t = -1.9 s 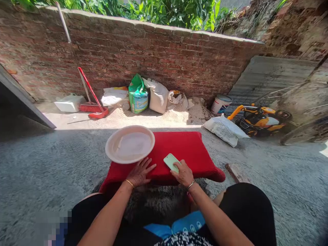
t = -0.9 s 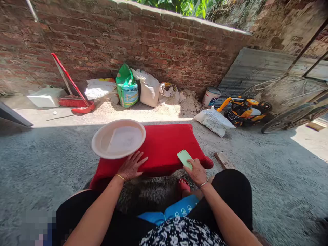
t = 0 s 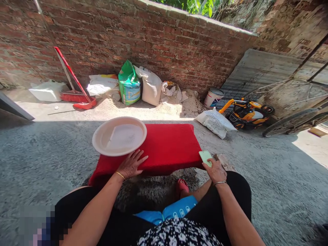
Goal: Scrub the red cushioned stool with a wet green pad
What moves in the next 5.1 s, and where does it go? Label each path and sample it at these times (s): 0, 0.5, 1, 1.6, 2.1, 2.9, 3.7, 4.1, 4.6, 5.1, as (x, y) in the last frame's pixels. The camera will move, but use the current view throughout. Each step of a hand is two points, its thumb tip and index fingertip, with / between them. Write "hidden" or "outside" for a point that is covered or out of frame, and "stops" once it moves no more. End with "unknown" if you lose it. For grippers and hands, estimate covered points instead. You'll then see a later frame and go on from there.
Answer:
light green scrub pad: (206, 159) (171, 162) (186, 158) (169, 158) (157, 158) (159, 146) (150, 145) (160, 145) (152, 148) (173, 149)
left hand: (142, 170)/(147, 157) (141, 171)/(147, 157) (141, 174)/(147, 159) (130, 172)/(135, 164) (124, 168)/(129, 165) (120, 164)/(124, 161) (123, 162)/(126, 160) stops
right hand: (203, 162)/(207, 161) (173, 170)/(174, 164) (184, 164)/(187, 160) (167, 165)/(169, 160) (156, 166)/(158, 161) (157, 151)/(161, 148) (151, 145)/(154, 143) (162, 146)/(164, 142) (154, 149)/(156, 145) (175, 150)/(176, 148)

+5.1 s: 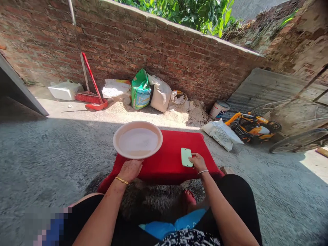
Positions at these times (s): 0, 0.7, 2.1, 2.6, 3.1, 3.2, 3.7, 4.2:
light green scrub pad: (187, 157) (200, 160) (211, 149) (214, 148) (216, 146) (213, 146) (187, 148) (169, 149)
left hand: (141, 165)/(142, 163) (143, 167)/(144, 166) (161, 176)/(166, 163) (160, 174)/(166, 163) (161, 176)/(167, 163) (161, 178)/(166, 164) stops
right hand: (189, 158)/(189, 155) (203, 161)/(202, 157) (210, 153)/(209, 150) unknown

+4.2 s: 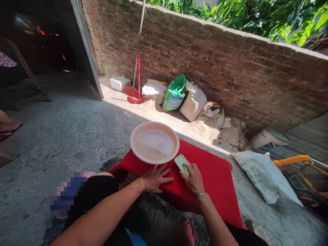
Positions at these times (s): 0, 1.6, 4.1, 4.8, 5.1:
light green scrub pad: (182, 164) (246, 175) (243, 183) (243, 174) (208, 157)
left hand: (163, 193)/(173, 179) (163, 191)/(172, 177) (162, 184)/(173, 177) (163, 187)/(174, 177) (163, 186)/(173, 177)
right hand: (181, 170)/(182, 164) (239, 178)/(240, 178) (242, 183)/(242, 186) (239, 175)/(244, 177) (205, 162)/(209, 158)

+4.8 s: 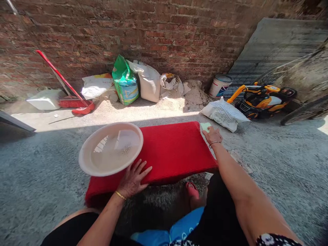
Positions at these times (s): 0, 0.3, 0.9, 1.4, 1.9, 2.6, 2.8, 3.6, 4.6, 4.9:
light green scrub pad: (206, 128) (175, 130) (195, 125) (179, 130) (191, 128) (215, 140) (210, 146) (207, 149) (172, 165) (200, 159)
right hand: (202, 130)/(207, 129) (174, 136)/(176, 131) (193, 129)/(197, 127) (179, 137)/(181, 131) (189, 133)/(193, 129) (212, 144)/(215, 141) (205, 152)/(207, 149) (204, 155)/(207, 150) (174, 175)/(175, 165) (199, 165)/(201, 158)

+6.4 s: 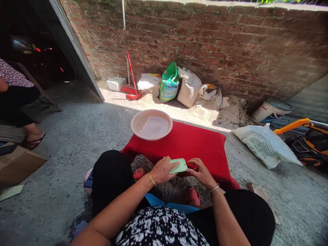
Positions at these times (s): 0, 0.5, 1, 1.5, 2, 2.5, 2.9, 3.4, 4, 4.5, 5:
light green scrub pad: (178, 165) (159, 147) (163, 146) (178, 152) (196, 163) (202, 170) (171, 146) (173, 143) (178, 143) (191, 150) (199, 156)
left hand: (175, 173)/(178, 162) (164, 153)/(159, 145) (167, 152)/(162, 144) (181, 160)/(177, 150) (195, 171)/(193, 159) (200, 175)/(198, 162) (176, 153)/(172, 145) (177, 148)/(172, 141) (182, 149)/(177, 142) (193, 157)/(189, 148) (199, 161)/(195, 151)
right hand: (189, 169)/(189, 164) (208, 156)/(211, 153) stops

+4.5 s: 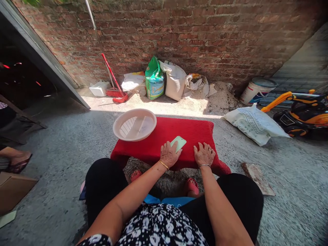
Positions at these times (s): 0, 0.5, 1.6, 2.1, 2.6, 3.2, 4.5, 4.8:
light green scrub pad: (178, 143) (186, 148) (177, 140) (156, 148) (126, 153) (131, 155) (129, 154) (129, 151)
left hand: (180, 150)/(176, 142) (187, 154)/(182, 145) (181, 146)/(176, 139) (158, 154)/(154, 146) (131, 155)/(125, 151) (137, 159)/(131, 153) (134, 160)/(128, 153) (136, 155)/(129, 150)

